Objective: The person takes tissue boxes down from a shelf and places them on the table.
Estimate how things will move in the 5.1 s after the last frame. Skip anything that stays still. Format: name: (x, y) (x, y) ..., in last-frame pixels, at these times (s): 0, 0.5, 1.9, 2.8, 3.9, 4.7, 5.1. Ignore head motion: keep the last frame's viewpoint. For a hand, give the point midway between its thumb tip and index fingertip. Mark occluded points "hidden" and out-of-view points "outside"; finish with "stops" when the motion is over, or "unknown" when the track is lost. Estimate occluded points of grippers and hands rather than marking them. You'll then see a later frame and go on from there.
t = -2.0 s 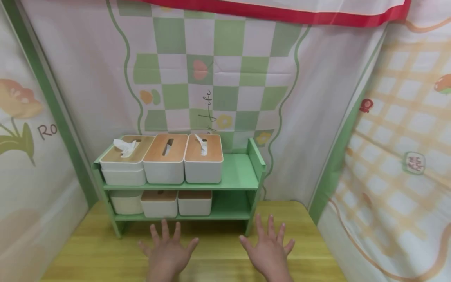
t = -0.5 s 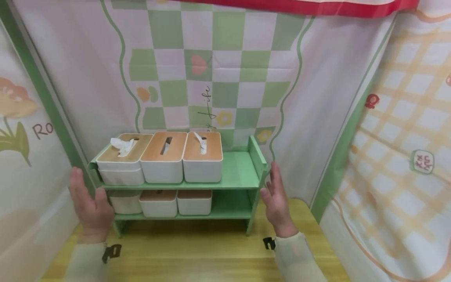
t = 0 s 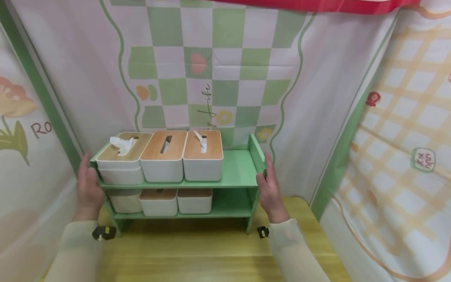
white tissue box with wooden lid: (203, 154) (203, 154) (203, 154) (203, 154) (203, 154) (212, 155) (214, 158)
green two-tier shelf: (181, 187) (181, 186) (190, 187) stops
left hand: (96, 159) (103, 152) (113, 150) stops
right hand: (272, 162) (271, 161) (281, 160) (278, 160) (225, 156) (222, 162) (222, 163)

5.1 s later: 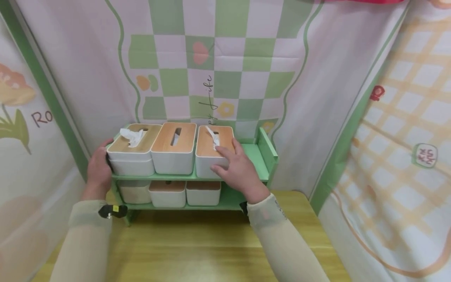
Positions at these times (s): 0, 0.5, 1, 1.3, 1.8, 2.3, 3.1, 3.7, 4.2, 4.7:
white tissue box with wooden lid: (215, 150) (216, 153) (221, 157) (225, 158) (235, 160) (237, 160) (237, 160) (238, 163) stops
right hand: (223, 156) (226, 156) (233, 160) (237, 161) (247, 163) (275, 159) (265, 165) (266, 164) (267, 162) (266, 160)

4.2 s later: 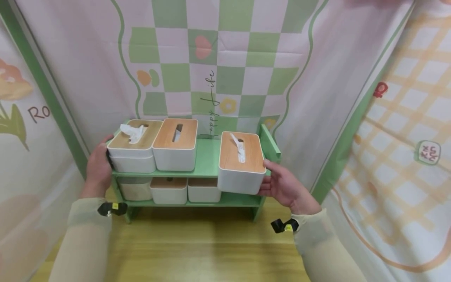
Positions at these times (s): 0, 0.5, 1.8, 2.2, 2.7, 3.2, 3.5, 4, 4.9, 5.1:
white tissue box with wooden lid: (241, 161) (243, 163) (266, 198) (275, 210) (285, 216) (292, 221) (293, 225) (290, 228) (283, 236) (283, 235)
right hand: (270, 160) (270, 158) (294, 193) (305, 207) (316, 217) (322, 221) (321, 224) (317, 227) (308, 233) (309, 233)

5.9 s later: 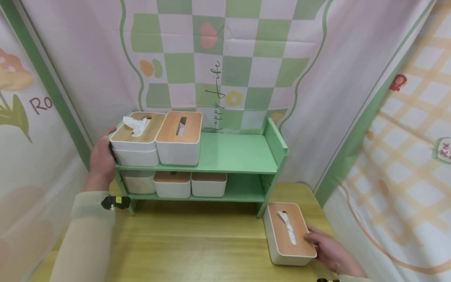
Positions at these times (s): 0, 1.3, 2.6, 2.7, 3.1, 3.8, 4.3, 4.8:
white tissue box with wooden lid: (289, 233) (287, 232) (309, 224) (311, 224) (318, 225) (323, 224) (326, 223) (328, 223)
right hand: (315, 230) (286, 239) (309, 230) (310, 229) (316, 228) (324, 228) (325, 229) (328, 227)

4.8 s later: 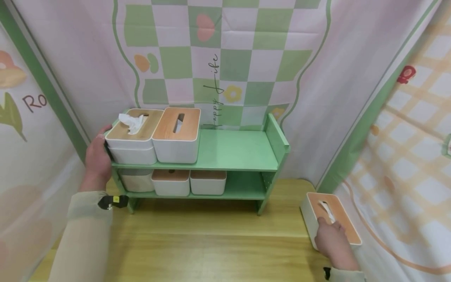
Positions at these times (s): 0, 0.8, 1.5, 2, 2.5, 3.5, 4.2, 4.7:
right hand: (331, 225) (330, 226) (330, 225) (327, 218) (323, 193) (292, 163) (254, 151) (216, 142)

